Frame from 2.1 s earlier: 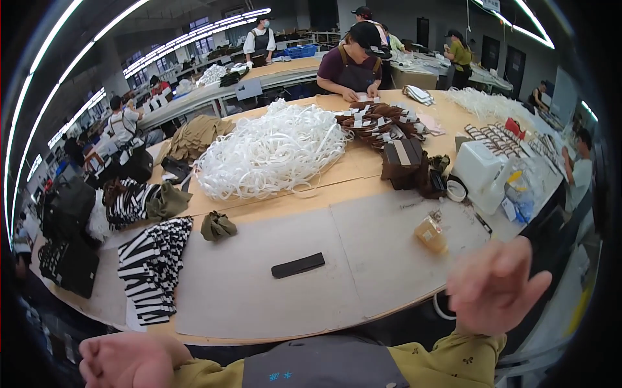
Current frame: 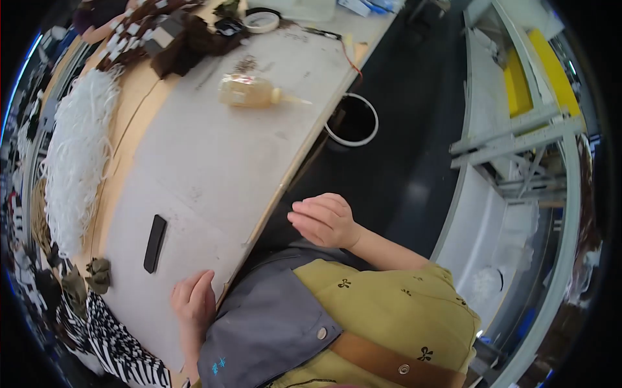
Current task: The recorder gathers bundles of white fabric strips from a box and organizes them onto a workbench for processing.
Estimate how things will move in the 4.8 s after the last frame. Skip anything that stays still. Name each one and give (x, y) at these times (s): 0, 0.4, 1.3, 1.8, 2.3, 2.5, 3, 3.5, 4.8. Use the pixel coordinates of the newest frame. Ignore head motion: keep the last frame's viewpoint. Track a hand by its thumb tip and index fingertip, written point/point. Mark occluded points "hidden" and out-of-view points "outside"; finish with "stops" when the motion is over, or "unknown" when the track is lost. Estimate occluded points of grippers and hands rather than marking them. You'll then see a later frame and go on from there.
brown cardboard box: hidden (312, 157) (308, 158) (330, 183) (342, 184) stops
left hand: (204, 283)/(210, 273) (261, 233)/(274, 217) (274, 226)/(285, 203) (283, 201)/(298, 177) (281, 202)/(292, 182) (278, 206)/(290, 186) stops
right hand: (304, 231)/(300, 229) (320, 215)/(314, 207) (292, 187)/(291, 185) (328, 222)/(323, 216) (329, 200)/(330, 200) (330, 179)/(334, 186) (314, 156)/(334, 175) (322, 171)/(333, 177) (329, 175)/(330, 179)

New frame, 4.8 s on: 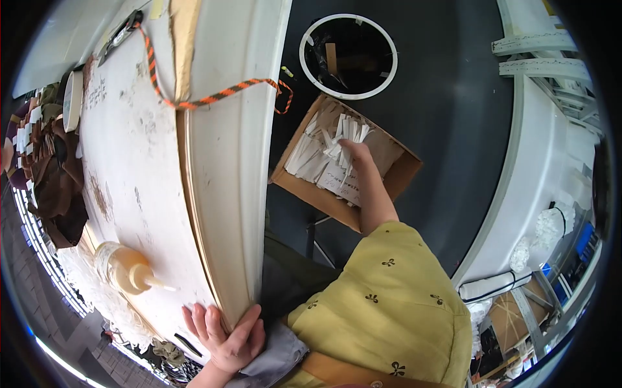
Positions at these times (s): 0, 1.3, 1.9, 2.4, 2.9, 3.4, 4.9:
large bundle of white fabric strips: (348, 141) (402, 173) (179, 357) (173, 323) stops
left hand: (253, 324)/(255, 312) (250, 321)/(241, 317) (220, 358)/(212, 360) (205, 355)/(190, 353) (190, 341)/(174, 337) (193, 348)/(179, 347) (187, 350)/(196, 348)
right hand: (341, 141)/(345, 142) (403, 193)/(389, 159) (208, 377)/(175, 321) (175, 323)/(138, 299) (150, 307)/(137, 300) (155, 332)/(141, 329) (131, 301)/(119, 306)

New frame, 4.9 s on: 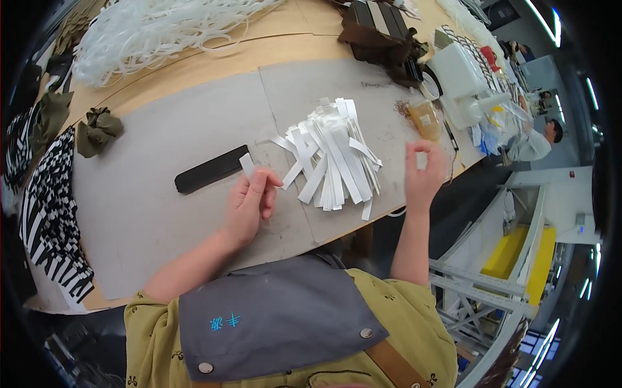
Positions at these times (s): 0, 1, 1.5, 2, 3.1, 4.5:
large bundle of white fabric strips: (332, 155) (332, 155) (350, 136) (358, 139) stops
small fanned stack of white fabric strips: (250, 170) (273, 189) (264, 186) (265, 185) (262, 200) (266, 186)
left hand: (259, 172)/(278, 186) (285, 185)/(293, 180) (263, 168)/(272, 181) (264, 165)/(276, 177) (270, 184)/(282, 187) (277, 182)/(279, 178)
right hand: (409, 147)/(421, 146) (296, 204)/(300, 191) (343, 173)/(342, 147) (342, 154)/(348, 151) (324, 148)/(326, 145) (346, 161)/(337, 154)

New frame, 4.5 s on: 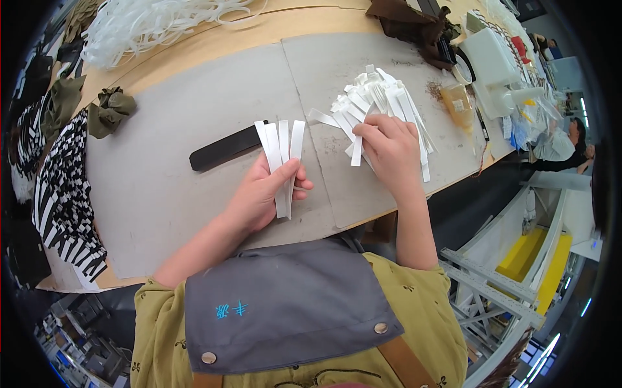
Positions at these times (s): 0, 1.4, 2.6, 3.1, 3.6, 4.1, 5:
small fanned stack of white fabric strips: (282, 165) (269, 174) (259, 170) (261, 175) (255, 159) (252, 169) (263, 172)
few white fabric strips: hidden (307, 169) (311, 175) (308, 166) (286, 167) (289, 159) (301, 195)
left hand: (293, 160)/(296, 156) (294, 177)/(291, 171) (284, 165)/(289, 165) (286, 170)/(288, 166) (260, 149)/(273, 154) (277, 161)/(277, 164) (286, 160)/(293, 159)
right hand: (369, 140)/(360, 132) (325, 170)/(327, 155) (346, 170)/(350, 157) (315, 176)/(307, 173) (307, 164)/(303, 163) (302, 169)/(297, 168) (306, 178)/(305, 173)

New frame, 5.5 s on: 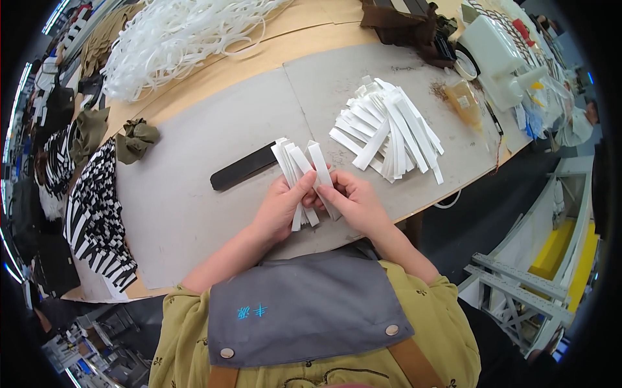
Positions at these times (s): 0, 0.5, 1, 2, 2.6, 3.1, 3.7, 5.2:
small fanned stack of white fabric strips: (296, 179) (293, 182) (297, 183) (295, 183) (287, 179) (286, 179) (291, 178) (281, 182)
few white fabric strips: hidden hidden hidden (428, 130) (317, 168) (312, 168) (317, 172) hidden
left hand: (312, 173)/(325, 171) (306, 178)/(314, 179) (309, 177)/(315, 178) (307, 179)/(315, 180) (311, 178)/(312, 173) (310, 177)/(310, 176) (315, 176)/(317, 173) (308, 179)/(305, 178)
right hand: (320, 188)/(316, 190) (327, 184)/(326, 181) (413, 137)/(419, 127) (431, 141)/(432, 135) (324, 181)/(321, 183) (322, 181)/(313, 185) (325, 180)/(314, 177) (327, 182)/(330, 183)

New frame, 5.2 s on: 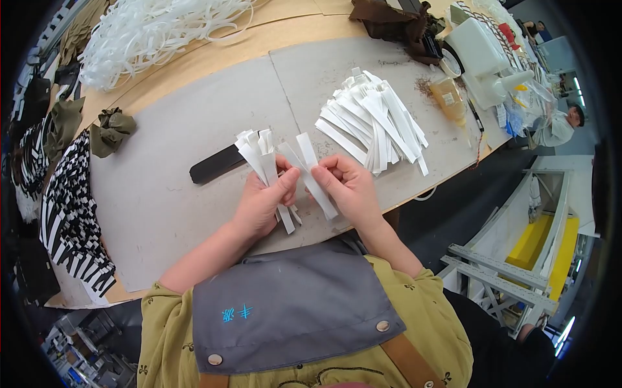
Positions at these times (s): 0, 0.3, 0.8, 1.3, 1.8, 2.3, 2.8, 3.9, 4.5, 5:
small fanned stack of white fabric strips: (266, 175) (269, 174) (271, 174) (273, 175) (274, 176) (270, 174) (264, 169) (266, 169) (255, 167) (256, 169)
few white fabric strips: hidden hidden hidden (397, 111) (415, 100) (309, 153) (317, 152) (306, 161) (310, 171) (300, 158)
left hand: (294, 171)/(291, 170) (296, 171)/(295, 168) (286, 167)/(288, 163) (281, 162)/(284, 162) (279, 161)/(286, 165) (285, 163)/(289, 164) (275, 154)/(280, 156) (293, 164)/(291, 163) (276, 156)/(280, 152) (262, 153)/(272, 153)
right hand: (314, 174)/(316, 175) (316, 170)/(315, 172) (312, 180)/(310, 173) (407, 126)/(414, 122) (420, 131)/(418, 125) (323, 168)/(309, 171) (320, 167)/(305, 166) (311, 175)/(299, 194) (310, 179)/(301, 178) (296, 176)/(287, 187)

